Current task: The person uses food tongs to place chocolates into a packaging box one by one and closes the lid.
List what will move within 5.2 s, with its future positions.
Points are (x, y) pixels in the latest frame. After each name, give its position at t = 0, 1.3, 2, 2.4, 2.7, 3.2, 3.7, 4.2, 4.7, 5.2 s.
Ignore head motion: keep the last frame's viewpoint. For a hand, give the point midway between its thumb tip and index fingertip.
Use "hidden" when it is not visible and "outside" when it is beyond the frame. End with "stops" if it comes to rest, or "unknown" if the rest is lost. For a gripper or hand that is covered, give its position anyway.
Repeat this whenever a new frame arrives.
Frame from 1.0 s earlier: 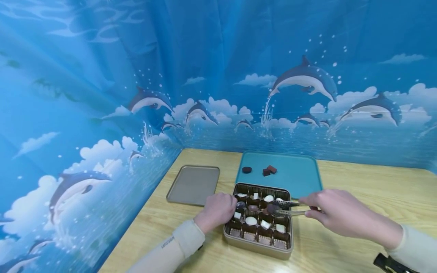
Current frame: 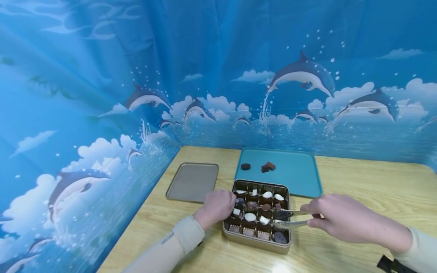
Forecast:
metal food tongs: (296, 218) (288, 169) (287, 169) (290, 169) (292, 170) (294, 187) (291, 218) (286, 221) (282, 181) (283, 171)
brown rectangular chocolate: (270, 165) (270, 165) (270, 165) (271, 164) (271, 165) (269, 182) (264, 217) (263, 235) stops
right hand: (303, 220) (290, 171) (289, 171) (293, 171) (296, 172) (299, 189) (297, 219) (291, 221) (287, 183) (285, 172)

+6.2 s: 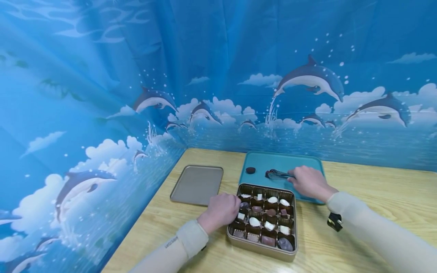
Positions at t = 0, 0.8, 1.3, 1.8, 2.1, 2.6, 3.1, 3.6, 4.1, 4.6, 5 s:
metal food tongs: (283, 175) (283, 182) (279, 208) (275, 226) (274, 214) (274, 182) (271, 173) (269, 170) (263, 170) (267, 170) (269, 175)
dark square chocolate: (268, 174) (263, 180) (255, 208) (253, 237) stops
right hand: (287, 178) (288, 184) (284, 210) (279, 225) (279, 213) (277, 183) (273, 175) (269, 173) (266, 173) (268, 172) (271, 176)

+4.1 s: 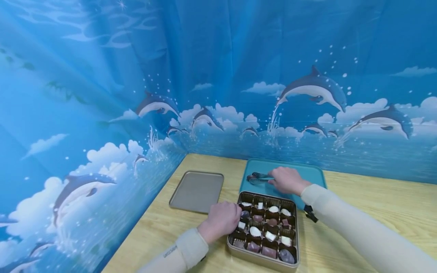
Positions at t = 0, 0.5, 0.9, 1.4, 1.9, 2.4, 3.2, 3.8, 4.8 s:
metal food tongs: (265, 177) (268, 177) (272, 184) (276, 209) (274, 232) (271, 234) (320, 203) (327, 203) (338, 205)
dark round chocolate: (252, 178) (253, 177) (254, 182) (251, 205) (243, 230) (239, 242) stops
right hand: (267, 180) (269, 180) (273, 184) (276, 204) (271, 231) (266, 230) (311, 199) (324, 202) (321, 200)

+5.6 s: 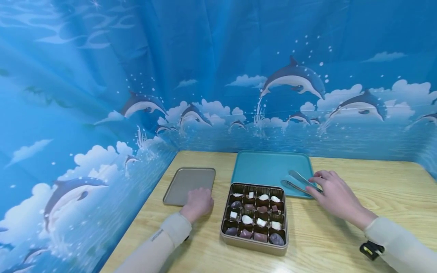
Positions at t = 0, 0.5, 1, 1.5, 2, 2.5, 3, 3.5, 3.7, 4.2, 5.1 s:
square metal lid: (190, 186) (193, 185) (205, 162) (206, 148) (230, 162) (251, 185) (259, 205) (257, 213) stops
left hand: (207, 201) (208, 197) (206, 178) (201, 169) (204, 176) (218, 188) (226, 213) (221, 224) (221, 223) (221, 225) (232, 183)
right hand: (307, 186) (306, 186) (301, 185) (290, 186) (276, 173) (282, 168) (285, 183) (280, 190) stops

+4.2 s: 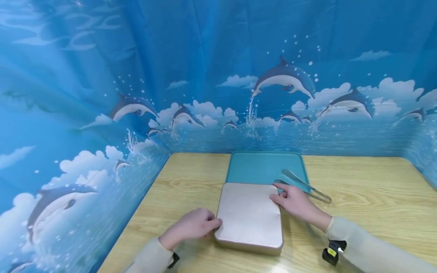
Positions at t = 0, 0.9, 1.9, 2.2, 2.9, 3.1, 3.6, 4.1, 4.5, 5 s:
square metal lid: (249, 214) (249, 213) (250, 213) (249, 213) (249, 212) (249, 213) (249, 213) (249, 213) (255, 213) (270, 216)
square chocolate tin with compartments: (249, 220) (249, 220) (249, 220) (249, 220) (249, 220) (249, 220) (249, 220) (249, 220) (255, 220) (270, 223)
left hand: (216, 227) (225, 185) (227, 186) (223, 187) (214, 236) (214, 236) (215, 236) (216, 236) (220, 238) (234, 239)
right hand: (271, 189) (271, 189) (272, 192) (273, 188) (280, 242) (280, 244) (280, 245) (282, 246) (289, 249) (305, 252)

